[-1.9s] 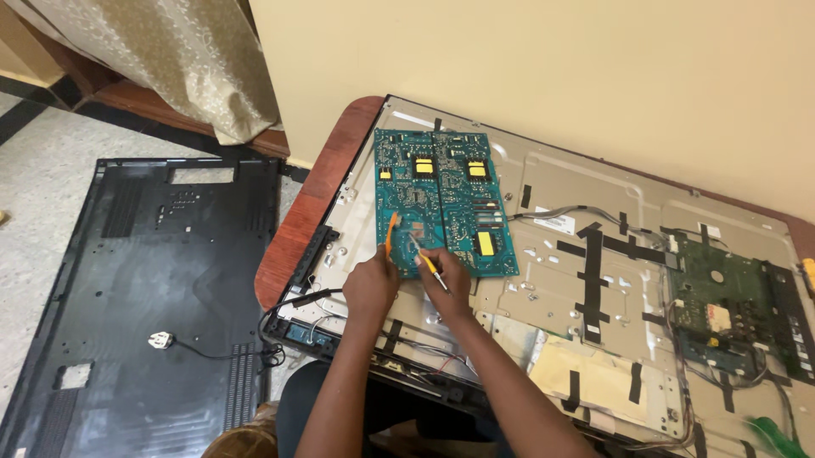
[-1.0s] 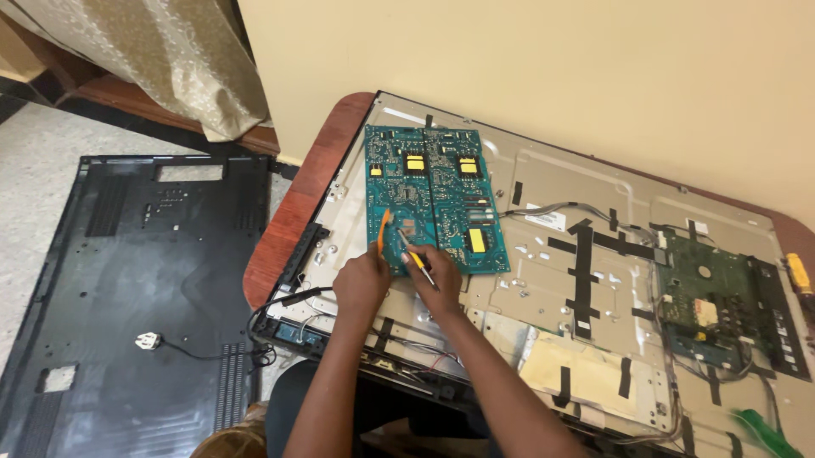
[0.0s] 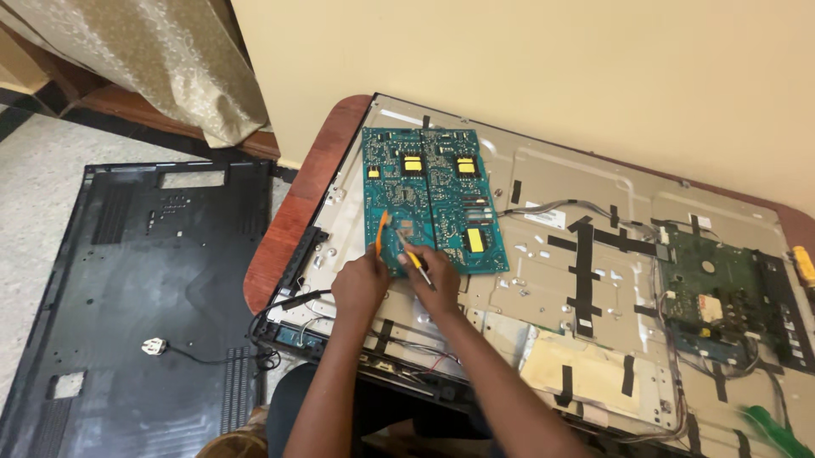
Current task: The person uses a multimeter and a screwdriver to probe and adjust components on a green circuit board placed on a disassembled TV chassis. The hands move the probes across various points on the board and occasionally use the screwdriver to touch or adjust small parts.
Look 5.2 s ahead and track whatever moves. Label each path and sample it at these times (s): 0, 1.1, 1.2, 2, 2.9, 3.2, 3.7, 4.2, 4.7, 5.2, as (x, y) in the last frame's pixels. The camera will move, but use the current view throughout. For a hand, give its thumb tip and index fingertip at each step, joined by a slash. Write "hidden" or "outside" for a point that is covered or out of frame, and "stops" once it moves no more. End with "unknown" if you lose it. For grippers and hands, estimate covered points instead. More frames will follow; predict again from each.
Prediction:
orange toothbrush: (379, 237) (400, 247) (402, 246) (405, 254) (391, 253) (379, 245) (375, 242) (383, 243) stops
yellow-handled screwdriver: (418, 263) (442, 263) stops
left hand: (376, 261)/(370, 248) (394, 273)/(389, 254) (401, 275)/(396, 256) (413, 291)/(399, 273) (407, 297)/(407, 298) (389, 280)/(370, 257) stops
right hand: (400, 260)/(406, 248) (432, 250)/(431, 250) (434, 250)/(434, 251) (431, 245)/(428, 247) (427, 247)/(428, 242) (425, 253)/(425, 248) (422, 253)/(420, 249) (422, 253)/(421, 252) (431, 253)/(426, 253) (431, 253)/(427, 251)

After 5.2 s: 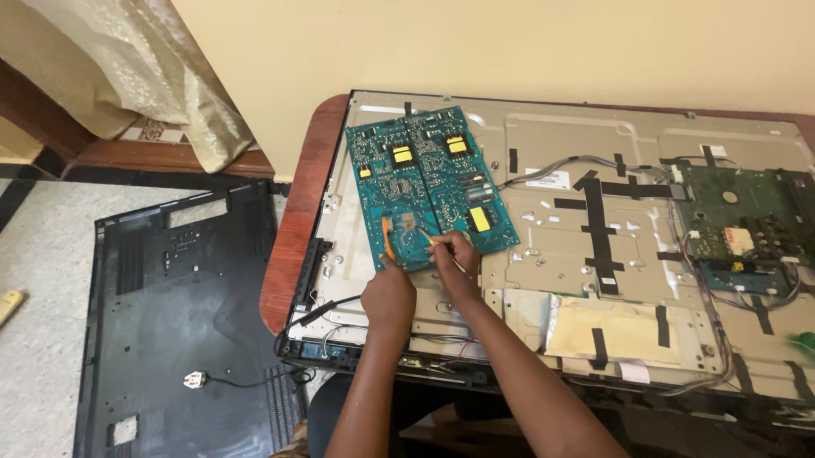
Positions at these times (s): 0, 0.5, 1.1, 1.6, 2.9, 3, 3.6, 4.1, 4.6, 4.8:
orange toothbrush: (387, 243) (387, 242) (387, 245) (386, 240) (360, 225) (361, 223) (371, 231) stops
left hand: (396, 276)/(378, 257) (396, 275)/(377, 255) (395, 274)/(375, 256) (397, 267)/(380, 253) (390, 247)/(373, 259) (390, 246)/(373, 259) (388, 247)/(373, 261) (387, 247)/(372, 259) (387, 251)/(373, 264) (386, 244)/(372, 256)
right hand: (437, 244)/(433, 242) (430, 245)/(429, 244) (429, 246)/(428, 245) (428, 246)/(427, 244) (422, 243)/(425, 239) stops

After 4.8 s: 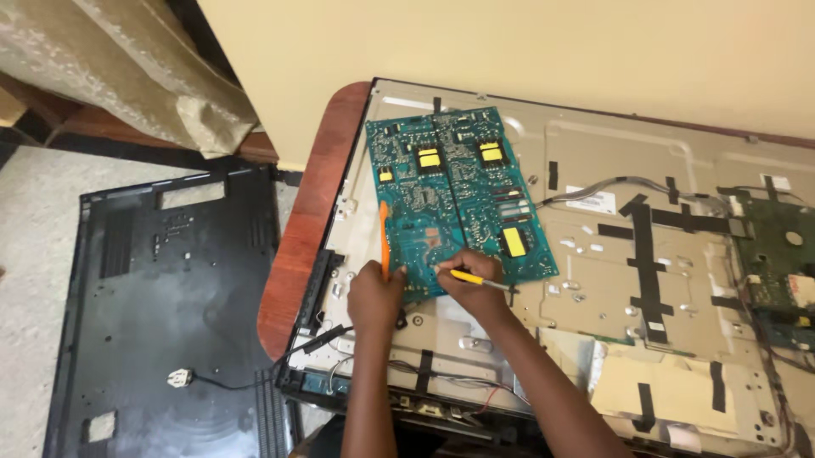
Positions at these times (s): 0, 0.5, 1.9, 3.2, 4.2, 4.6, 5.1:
orange toothbrush: (385, 244) (385, 244) (384, 247) (376, 238) (384, 246) (391, 250) (426, 294)
teal-green circuit board with yellow transformers: (457, 198) (453, 195) (454, 200) (441, 190) (450, 200) (454, 200) (460, 198)
left hand: (403, 268)/(385, 280) (400, 270)/(386, 280) (402, 266)/(382, 282) (398, 266)/(380, 279) (401, 270)/(380, 288) (405, 277)/(382, 274) (422, 339)/(405, 304)
right hand: (439, 267)/(443, 266) (441, 270)/(445, 268) (440, 269)/(447, 268) (438, 271)/(444, 271) (437, 275)/(443, 273) (440, 270)/(447, 267) (464, 253)/(471, 249)

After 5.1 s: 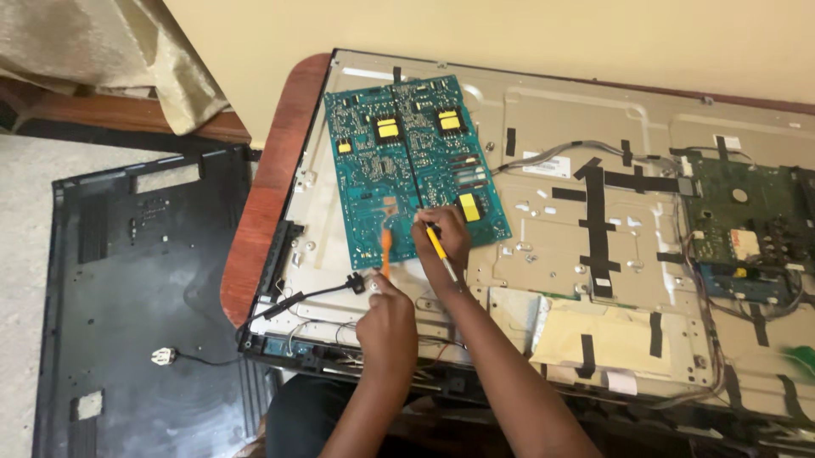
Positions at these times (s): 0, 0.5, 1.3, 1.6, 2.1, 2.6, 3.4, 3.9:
orange toothbrush: (386, 261) (358, 237) (327, 200) (327, 199) (328, 201) stops
yellow-handled screwdriver: (438, 248) (430, 255) (427, 247) (426, 250) (421, 250) (422, 251) stops
teal-green circuit board with yellow transformers: (414, 168) (417, 174) (401, 156) (402, 155) (401, 155) (399, 153) (401, 155) (403, 159)
left hand: (382, 303)/(366, 271) (365, 273)/(345, 253) (355, 222)/(319, 216) stops
right hand: (419, 221)/(425, 216) (415, 230)/(416, 217) (397, 235)/(398, 227) stops

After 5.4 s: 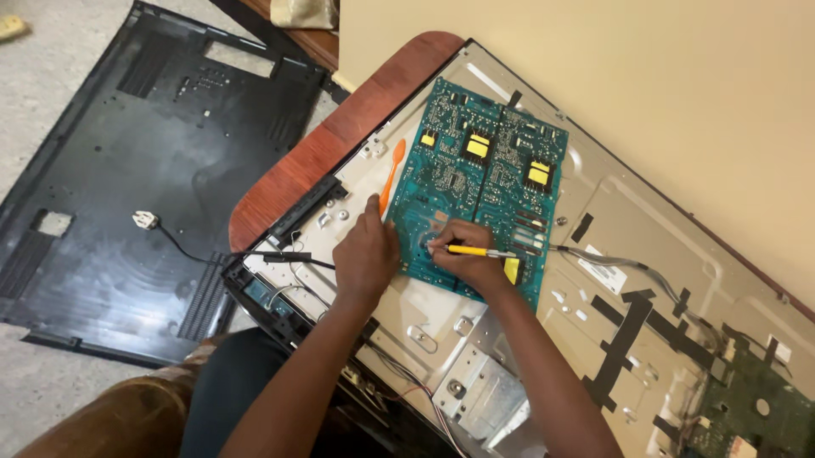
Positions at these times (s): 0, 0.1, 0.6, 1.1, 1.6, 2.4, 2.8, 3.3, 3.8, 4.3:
orange toothbrush: (388, 183) (389, 190) (386, 181) (391, 183) (393, 186) (394, 184) (390, 181) (390, 182) (407, 205) (424, 241)
yellow-handled screwdriver: (474, 252) (475, 258) (470, 255) (473, 253) (474, 256) (475, 254) (471, 252) (475, 253) (577, 301) (617, 408)
teal-green circuit board with yellow transformers: (481, 191) (480, 198) (478, 189) (481, 191) (486, 193) (483, 193) (476, 187) (478, 185) (472, 151) (487, 159)
left hand: (392, 228)/(374, 199) (392, 228)/(372, 199) (390, 226)/(372, 198) (392, 228)/(374, 199) (392, 230)/(364, 193) (392, 228)/(364, 191) (390, 226)/(367, 193) (392, 226)/(367, 192) (391, 252)/(377, 203) (404, 280)/(394, 230)
right hand: (433, 251)/(438, 250) (431, 254)/(438, 252) (432, 253)/(437, 250) (431, 252)/(438, 250) (430, 253)/(435, 253) (427, 248)/(435, 246) (431, 248)/(437, 246) (430, 248)/(438, 247) (516, 262)/(525, 261) (560, 345)/(567, 345)

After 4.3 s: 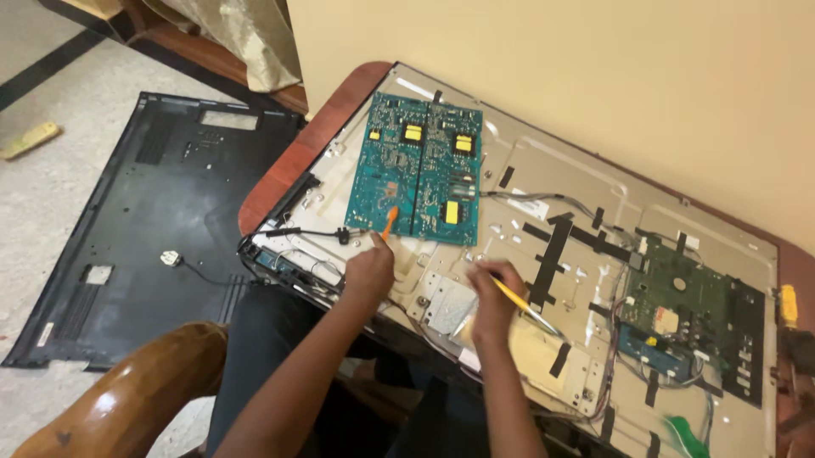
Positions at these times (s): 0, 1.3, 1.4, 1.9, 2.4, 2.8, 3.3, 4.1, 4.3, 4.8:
orange toothbrush: (387, 229) (378, 265) (381, 260) (380, 258) (377, 251) (397, 260) (397, 259) (389, 262) (385, 253) (385, 253)
yellow-handled screwdriver: (516, 300) (410, 278) (408, 278) (407, 281) (403, 276) (415, 278) stops
teal-green circuit board with yellow transformers: (418, 168) (430, 208) stops
left hand: (377, 258)/(365, 224) (386, 299)/(371, 255) (389, 295)/(371, 253) (388, 291)/(373, 247) (386, 293)/(371, 251) (407, 300)/(389, 255) (404, 288)/(392, 253) (395, 294)/(380, 253) (394, 285)/(382, 242) (377, 289)/(383, 241)
right hand: (474, 267)/(477, 266) (404, 256)/(404, 247) stops

